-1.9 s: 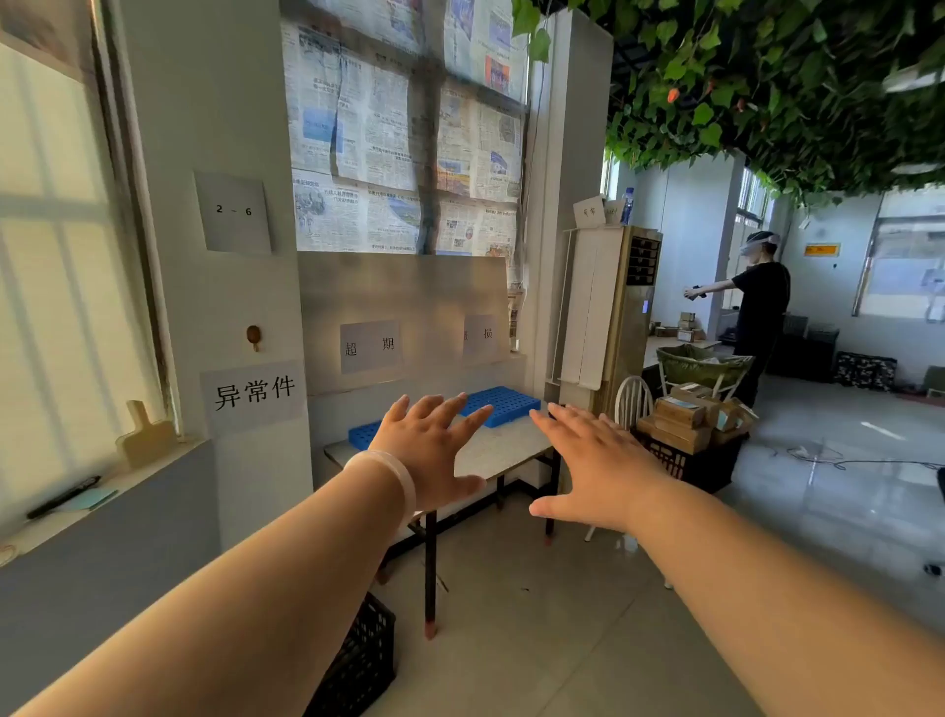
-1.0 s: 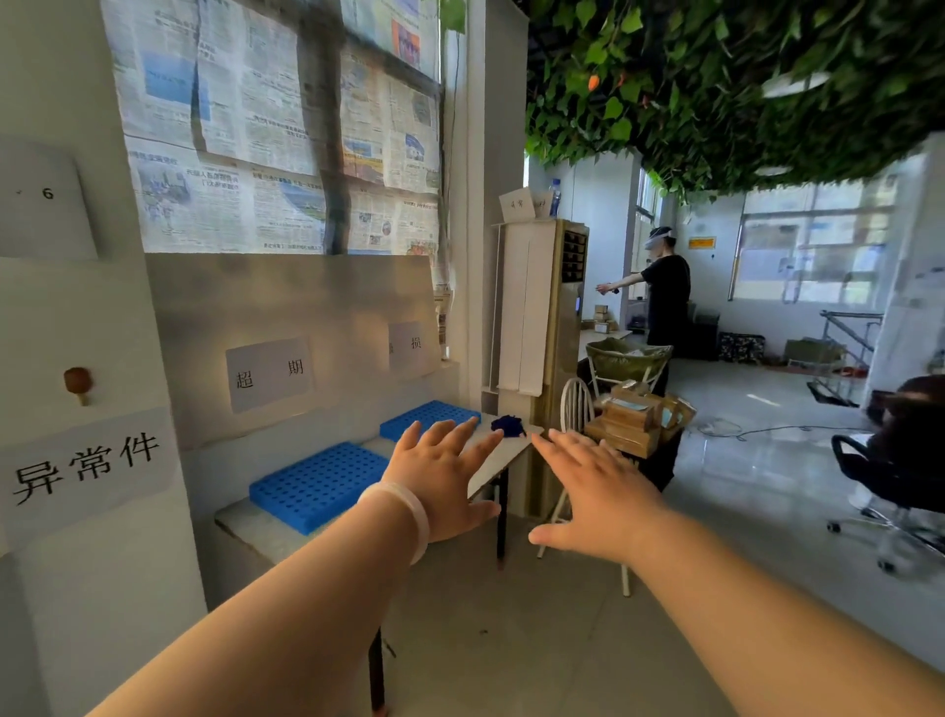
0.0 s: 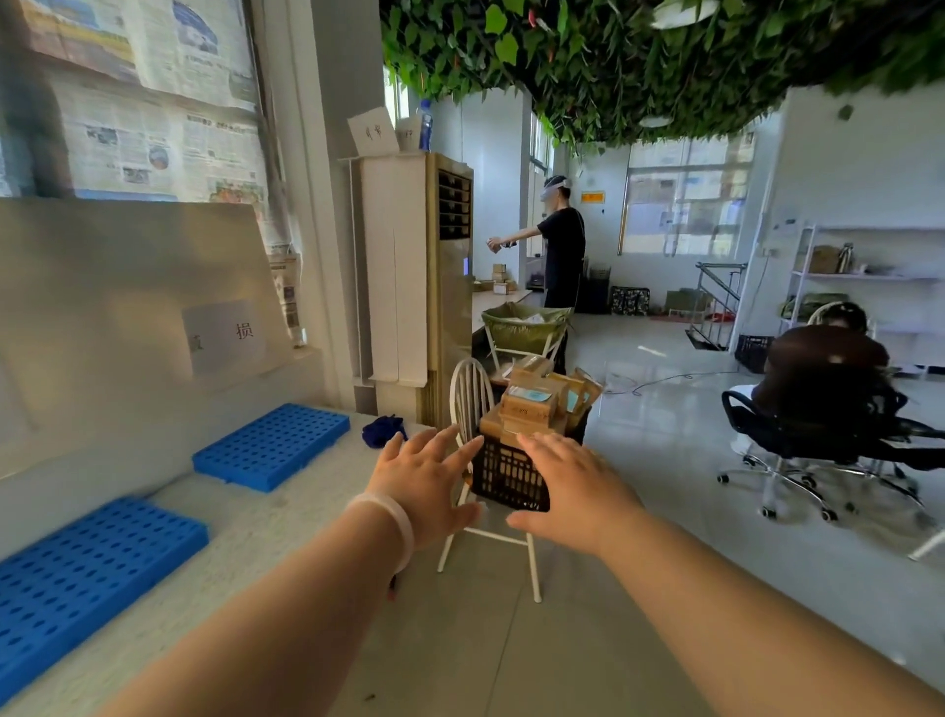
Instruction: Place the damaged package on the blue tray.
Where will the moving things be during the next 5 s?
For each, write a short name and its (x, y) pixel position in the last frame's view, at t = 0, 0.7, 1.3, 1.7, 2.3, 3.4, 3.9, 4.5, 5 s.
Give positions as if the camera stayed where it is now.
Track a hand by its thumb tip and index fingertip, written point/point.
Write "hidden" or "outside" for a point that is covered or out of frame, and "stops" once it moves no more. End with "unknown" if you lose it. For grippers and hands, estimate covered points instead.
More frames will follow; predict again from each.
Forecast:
small cardboard box with blue 破损 note: (527, 405) (527, 405) (527, 405) (527, 405) (527, 400) (515, 394) (470, 385) (380, 391) (310, 402)
left hand: (488, 500)/(483, 426) (504, 413)/(505, 378) (531, 402)/(527, 377) (550, 393)/(537, 377) (538, 392)/(524, 381) (535, 393)/(506, 380) (488, 391)/(465, 369) (393, 403)/(371, 373) (324, 409)/(289, 393)
right hand: (503, 510)/(519, 422) (516, 418)/(529, 377) (541, 402)/(551, 378) (561, 384)/(562, 366) (542, 387)/(537, 375) (534, 388)/(517, 371) (488, 385)/(472, 364) (394, 395)/(383, 369) (324, 403)/(309, 382)

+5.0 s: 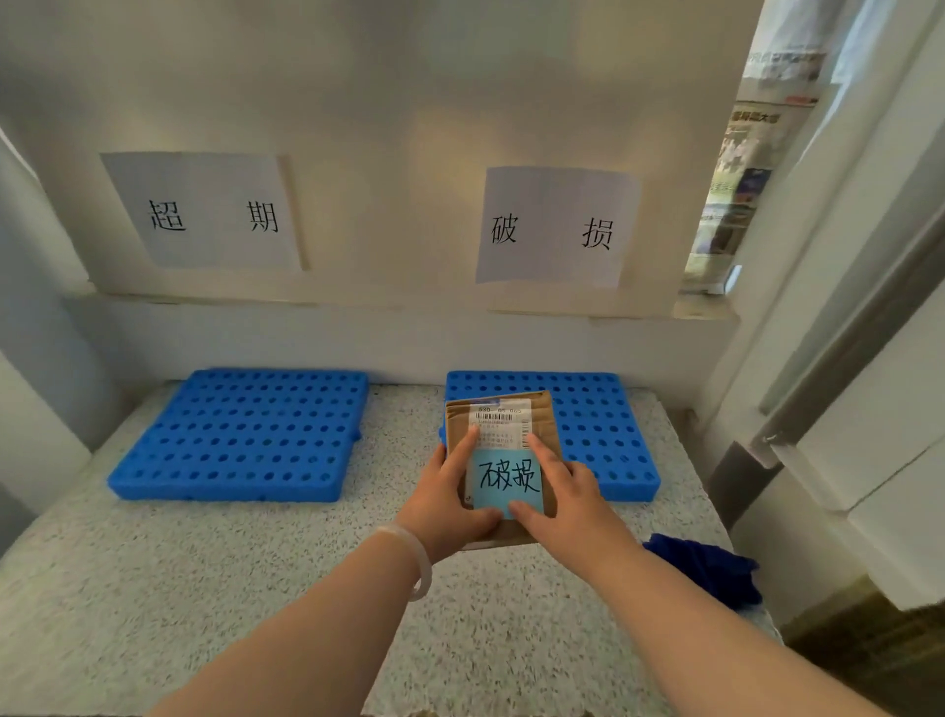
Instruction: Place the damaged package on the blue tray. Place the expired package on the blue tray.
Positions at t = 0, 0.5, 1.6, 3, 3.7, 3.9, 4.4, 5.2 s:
small cardboard box with blue 破损 note: (502, 466) (498, 415) (481, 382) (475, 363) hidden hidden hidden hidden
left hand: (501, 509)/(475, 421) (493, 437)/(472, 391) (469, 449)/(469, 420) (606, 507)/(618, 438) outside outside outside outside
right hand: (510, 498)/(533, 426) (502, 432)/(516, 391) (484, 451)/(492, 402) (581, 534)/(626, 468) outside unknown

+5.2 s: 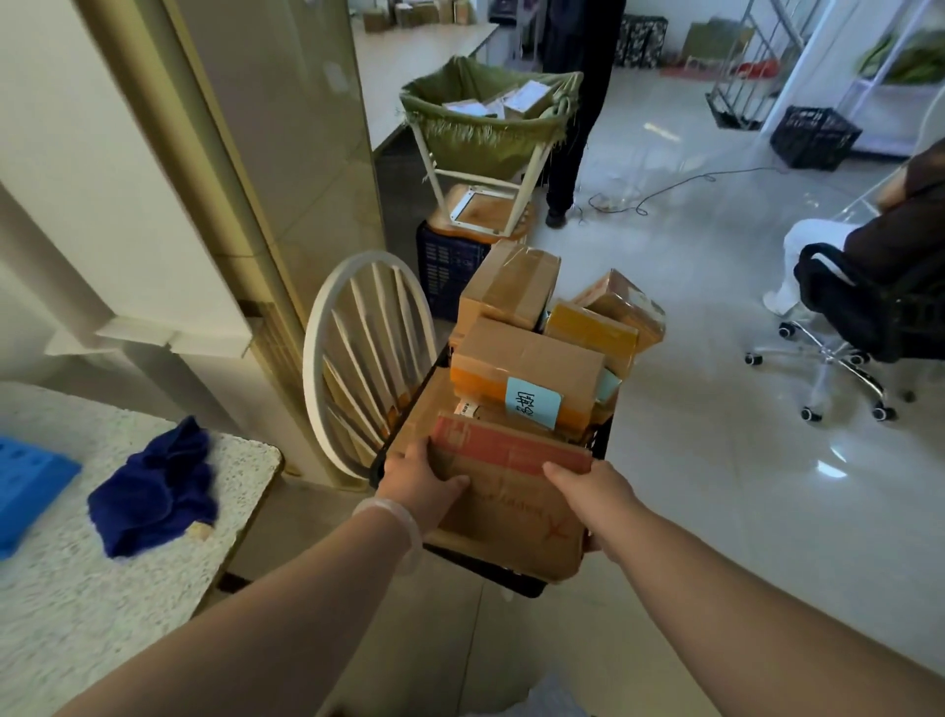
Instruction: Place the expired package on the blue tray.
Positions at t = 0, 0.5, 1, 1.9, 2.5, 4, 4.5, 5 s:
wide red-taped box with blue 超期 note: (502, 495) (494, 490) (464, 444) (400, 409) (397, 393) (380, 393) (181, 473) outside
left hand: (467, 474)/(429, 436) (429, 402)/(396, 428) (393, 400)/(379, 389) (343, 386)/(302, 388) (349, 385)/(305, 358) (387, 386)/(276, 327) (165, 491)/(53, 447) outside
right hand: (539, 458)/(560, 467) (552, 406)/(575, 433) (493, 407)/(522, 397) (462, 371)/(481, 358) (448, 388)/(481, 354) (433, 356)/(446, 341) (215, 443)/(169, 386) outside

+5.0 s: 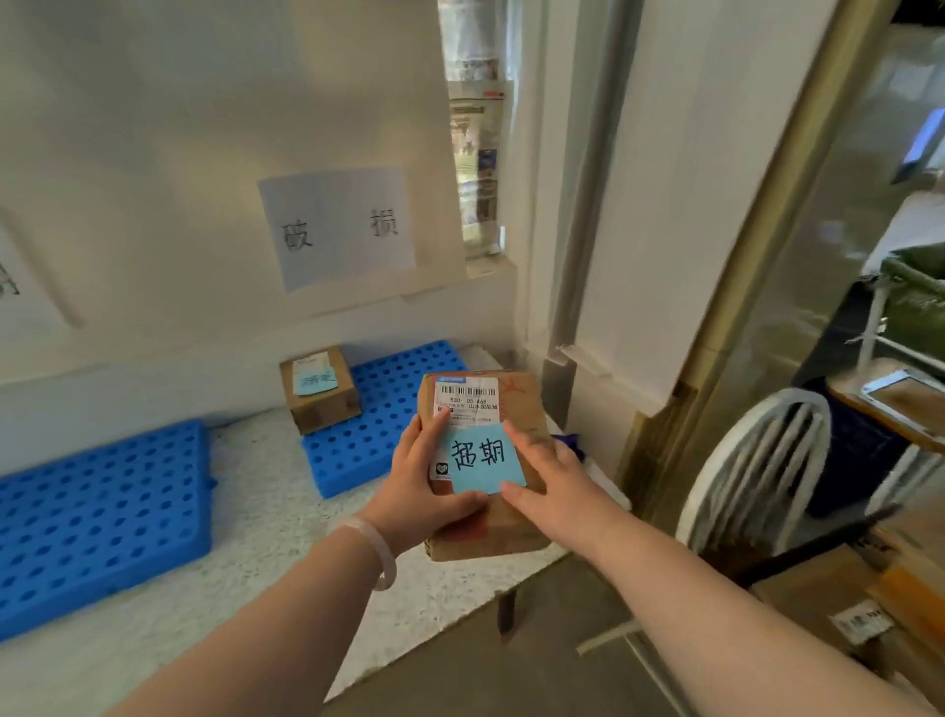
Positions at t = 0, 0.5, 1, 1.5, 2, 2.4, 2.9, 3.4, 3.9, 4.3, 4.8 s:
wide red-taped box with blue 超期 note: (484, 463) (187, 472) (121, 482) (129, 463) (133, 435) stops
long orange-taped box with blue 超期 note: (904, 584) (904, 584) (904, 584) (904, 584) (904, 584) (904, 584) (904, 584) (904, 584) (904, 584) (904, 584) outside
left hand: (484, 492)/(450, 406) (179, 500)/(140, 433) (116, 504)/(66, 457) (124, 482)/(85, 444) (124, 448)/(96, 417) (116, 449)/(79, 415) (230, 478)/(216, 415) (417, 514)/(426, 436) (809, 664)/(813, 548) outside outside
right hand: (498, 478)/(507, 414) (188, 481)/(201, 425) (118, 491)/(132, 442) (125, 475)/(140, 433) (128, 444)/(144, 407) (129, 445)/(149, 402) (222, 499)/(249, 428) (394, 534)/(436, 452) (793, 680)/(862, 588) outside outside

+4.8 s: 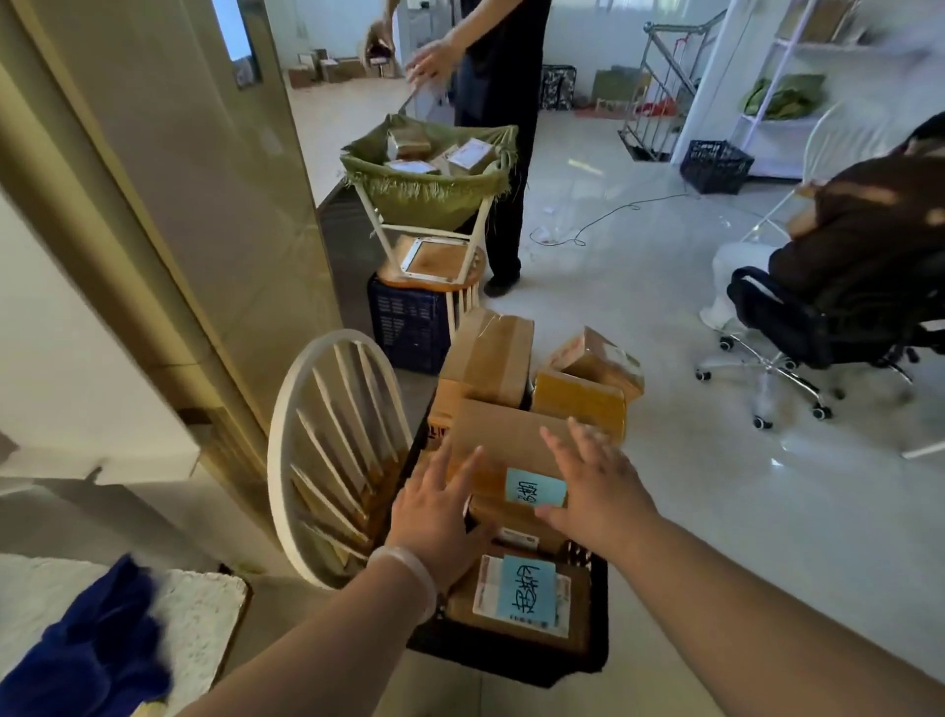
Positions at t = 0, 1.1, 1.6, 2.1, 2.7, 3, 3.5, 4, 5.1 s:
long orange-taped box with blue 超期 note: (509, 458) (443, 522) outside hidden hidden hidden hidden hidden hidden
left hand: (498, 514)/(478, 437) (520, 576)/(396, 525) outside unknown
right hand: (535, 502)/(547, 416) (508, 558)/(483, 487) outside unknown

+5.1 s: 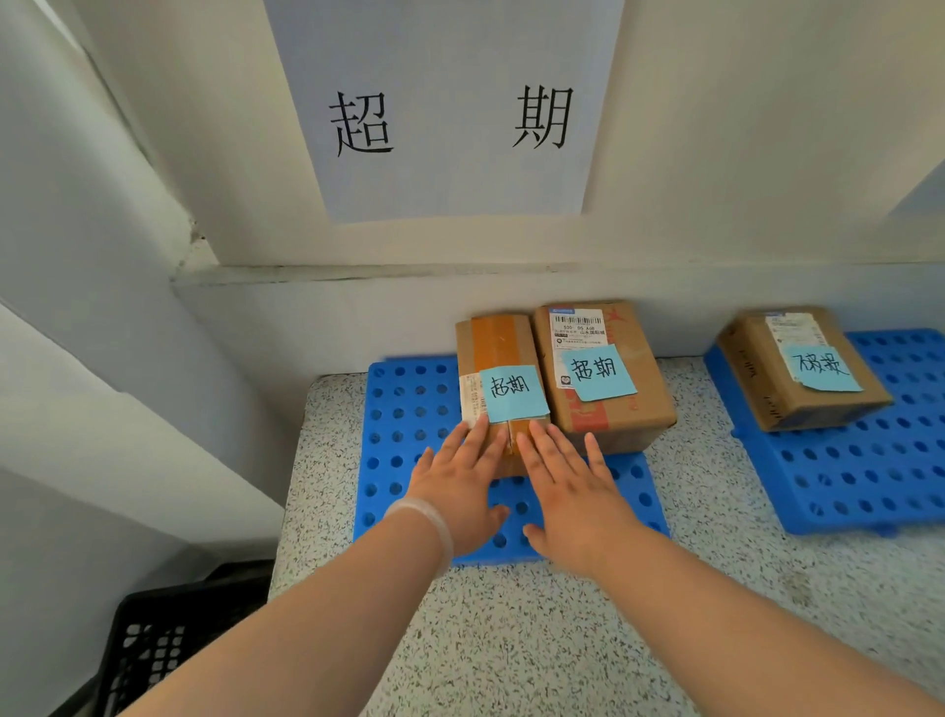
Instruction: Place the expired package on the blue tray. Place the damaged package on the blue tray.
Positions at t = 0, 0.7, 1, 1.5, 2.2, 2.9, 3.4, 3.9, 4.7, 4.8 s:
long orange-taped box with blue 超期 note: (501, 390) (509, 409) (509, 409) hidden hidden hidden hidden hidden hidden hidden
left hand: (508, 501)/(503, 422) (666, 637)/(650, 522) outside unknown
right hand: (518, 511)/(534, 422) (653, 706)/(668, 574) outside unknown

